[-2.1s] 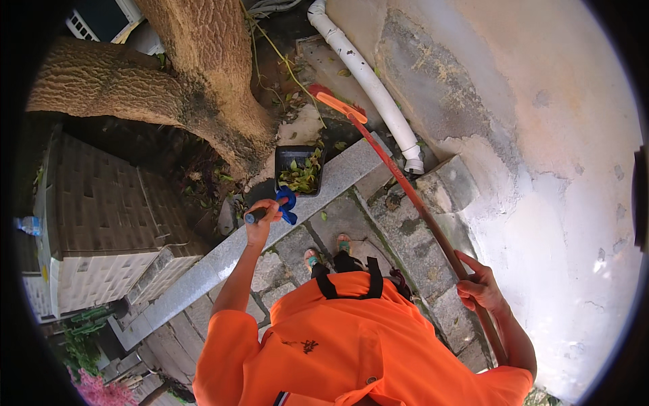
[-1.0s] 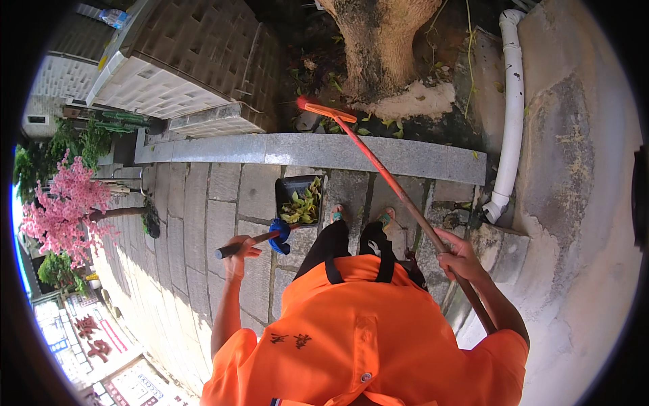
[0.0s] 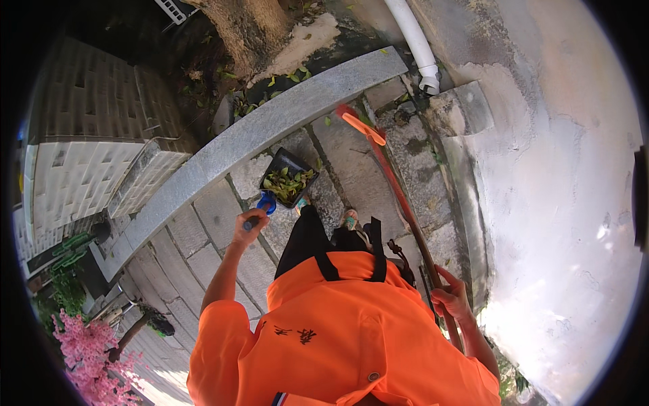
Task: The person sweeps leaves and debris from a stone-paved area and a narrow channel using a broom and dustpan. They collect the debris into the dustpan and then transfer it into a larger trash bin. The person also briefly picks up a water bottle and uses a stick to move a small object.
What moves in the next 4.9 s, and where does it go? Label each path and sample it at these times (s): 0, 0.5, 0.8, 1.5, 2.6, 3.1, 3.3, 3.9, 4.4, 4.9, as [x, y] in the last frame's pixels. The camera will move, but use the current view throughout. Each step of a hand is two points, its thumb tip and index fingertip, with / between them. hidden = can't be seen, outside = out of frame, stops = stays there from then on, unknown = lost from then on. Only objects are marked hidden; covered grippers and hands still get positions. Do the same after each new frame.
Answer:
red and orange broom: [404, 203] [386, 199] [368, 247] [358, 202] [343, 224] [298, 168] [316, 164] [308, 120] [210, 51] [197, 31]
black long-handled dustpan with blue cloth: [282, 186] [294, 191] [294, 201] [272, 200] [247, 228] stops
left hand: [265, 220]/[263, 220] [289, 210]/[287, 214] [291, 213]/[290, 215] [245, 224]/[245, 221] [217, 262]/[221, 264] [221, 269]/[218, 271] [224, 278]/[219, 283] [251, 277]/[252, 275] [249, 257]/[252, 254] [286, 259]/[290, 257]
right hand: [435, 292]/[437, 266] [405, 242]/[401, 223] [418, 300]/[412, 279] [373, 237]/[372, 217] [404, 302]/[402, 273] [369, 229]/[359, 202] [366, 202]/[360, 180] [379, 157]/[380, 156] [245, 59]/[249, 58] [222, 37]/[226, 34]

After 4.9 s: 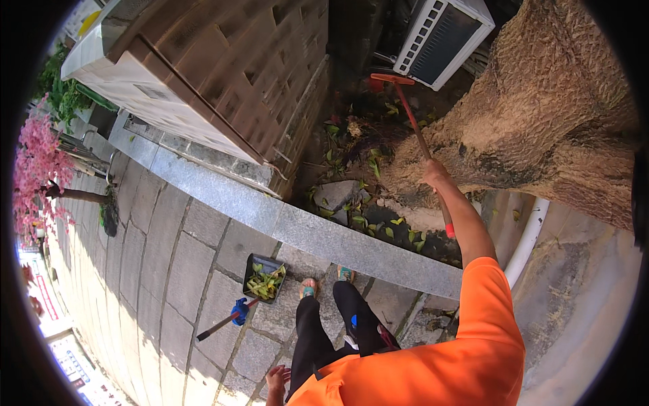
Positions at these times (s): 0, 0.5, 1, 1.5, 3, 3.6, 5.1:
red and orange broom: [417, 132] [427, 195] [448, 178] [415, 212] [401, 246] [392, 243] [406, 245]
bunch of dried purple twigs: [360, 147] [364, 155] [345, 171] [342, 183] [298, 223] [305, 230] hidden
left hand: [280, 367]/[283, 366] [283, 329]/[284, 327] [284, 324]/[286, 321] [287, 329]/[289, 327] [232, 339]/[223, 342] [215, 331]/[207, 334] [158, 343]/[174, 346]
right hand: [425, 174]/[430, 173] [464, 254]/[465, 250] [474, 221]/[476, 223] [459, 259]/[456, 253] [462, 303]/[449, 296] [442, 287]/[430, 286] [431, 290]/[428, 287]

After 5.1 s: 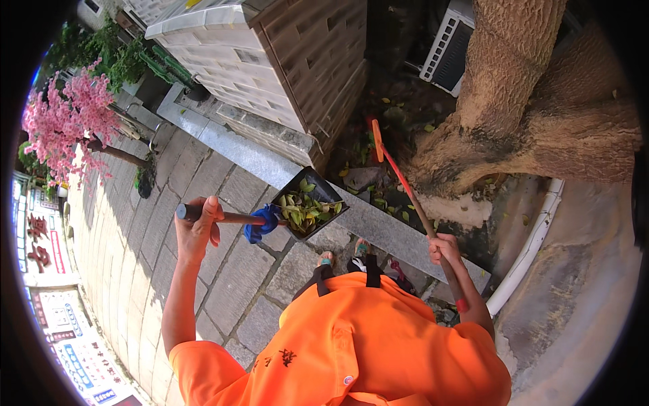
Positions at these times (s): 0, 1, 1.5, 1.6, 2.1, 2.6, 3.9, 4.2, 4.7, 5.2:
red and orange broom: [412, 198] [416, 189] [415, 187] [413, 184] [433, 163] [407, 178] [422, 171] [411, 191] [409, 195] [403, 170]
black long-handled dustpan with blue cloth: [294, 208] [337, 164] [344, 160] [348, 163] [347, 166] [346, 169] stops
bunch of dried purple twigs: hidden hidden hidden hidden [376, 132] [373, 132] [369, 140] [362, 137] [356, 142] [360, 149]
left hand: [212, 198]/[219, 214] [369, 97]/[357, 104] [373, 94]/[362, 100] [371, 96]/[361, 103] [343, 98]/[340, 110] [341, 103]/[338, 114] [346, 104]/[343, 114] [343, 105]/[342, 116] [336, 119]/[336, 129] [341, 111]/[339, 123]
right hand: [431, 240]/[428, 238] [437, 245]/[435, 245] [435, 247]/[431, 241] [433, 248]/[430, 242] [454, 228]/[453, 219] [431, 239]/[433, 232] [434, 223]/[439, 224] [437, 246]/[441, 249] [442, 259]/[446, 260] [432, 218]/[436, 218]

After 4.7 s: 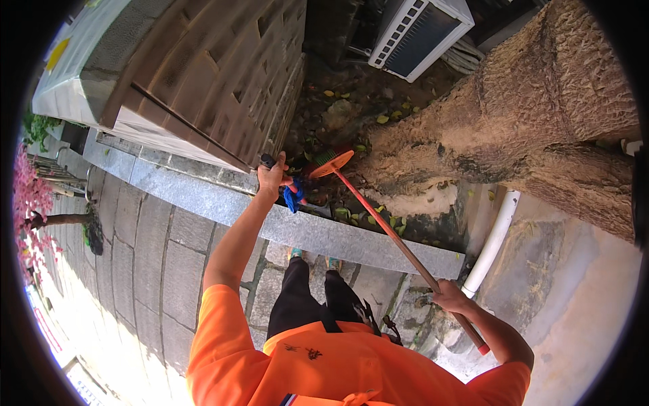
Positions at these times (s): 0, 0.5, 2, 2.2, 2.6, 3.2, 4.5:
red and orange broom: [386, 229] [375, 202] [392, 258] [398, 281] [410, 291] [409, 353] [380, 387]
black long-handled dustpan with blue cloth: [299, 200] [303, 197] [309, 220] [314, 227] [326, 250] [356, 333] [307, 321]
bunch of dried purple twigs: [316, 185] [319, 181] [310, 181] [317, 182] [331, 196] [339, 273] [331, 270]
left hand: [284, 152]/[284, 162] [287, 138]/[286, 153] [315, 234]/[311, 237] [319, 235]/[314, 238] [324, 245]/[319, 247] [341, 298]/[339, 295] [284, 278]/[281, 278]
right hand: [433, 296]/[437, 294] [417, 254]/[419, 251] [422, 352]/[426, 351] [414, 378]/[419, 376] [413, 382]/[417, 379] [420, 397]/[423, 394] outside

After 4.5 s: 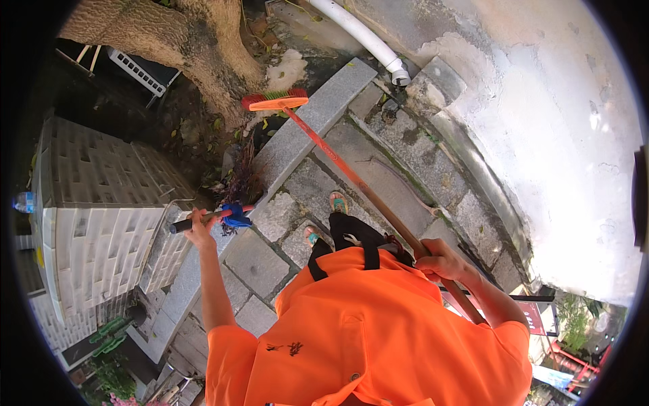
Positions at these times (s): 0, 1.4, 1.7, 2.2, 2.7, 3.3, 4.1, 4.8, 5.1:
red and orange broom: [355, 179] [443, 233] [466, 267] [466, 277] [418, 284] [419, 285] [416, 232] [344, 271] [320, 295]
long curved wooden stick: [403, 183] [403, 183] [403, 183] [403, 183] [403, 183] [412, 197] [360, 208] [297, 375] [308, 394]
bunch of dried purple twigs: [241, 178] [233, 203] stops
left hand: [194, 209]/[198, 213] [282, 227]/[282, 226] [298, 215]/[297, 214] [365, 176]/[363, 177] [375, 172]/[377, 166] [377, 181]/[377, 178] [329, 249]/[328, 237] [292, 358]/[291, 354] [296, 389]/[296, 391]
right hand: [419, 264]/[425, 264] [461, 298]/[469, 298] [466, 308]/[474, 311] [455, 327]/[458, 329] [408, 334]/[401, 343] [407, 331]/[408, 332] [451, 255]/[454, 255] [386, 262]/[389, 261] [365, 281]/[369, 280]

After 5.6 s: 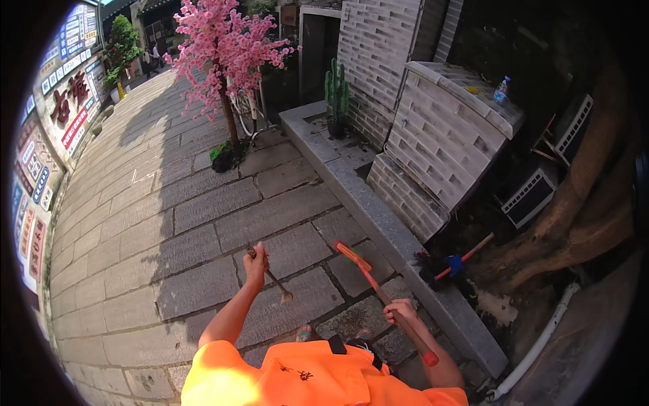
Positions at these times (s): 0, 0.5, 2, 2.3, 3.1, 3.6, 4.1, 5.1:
red and orange broom: [377, 289] [387, 275] [401, 192] [402, 194] [408, 220] [408, 220] [396, 228] [398, 184]
long curved wooden stick: [270, 275] [291, 271] [380, 189] [382, 200] [374, 196] [373, 193] [331, 216] [303, 248]
clear plastic water bottle with blue cap: [501, 91] [501, 91] [501, 91] [504, 94] [410, 166] [383, 192] [325, 198] [295, 224]
left hand: [262, 242]/[267, 255] [282, 239]/[287, 253] [400, 188]/[398, 184] [407, 194]/[402, 190] [389, 194]/[384, 185] [389, 201]/[377, 181] [340, 199]/[326, 188] [305, 218]/[296, 215]
right hand: [388, 308]/[389, 311] [395, 286]/[396, 287] [504, 79]/[517, 71] [500, 87]/[511, 86] [415, 162]/[410, 158] [388, 183]/[384, 183] [400, 239]/[392, 230] [431, 220]/[434, 226]

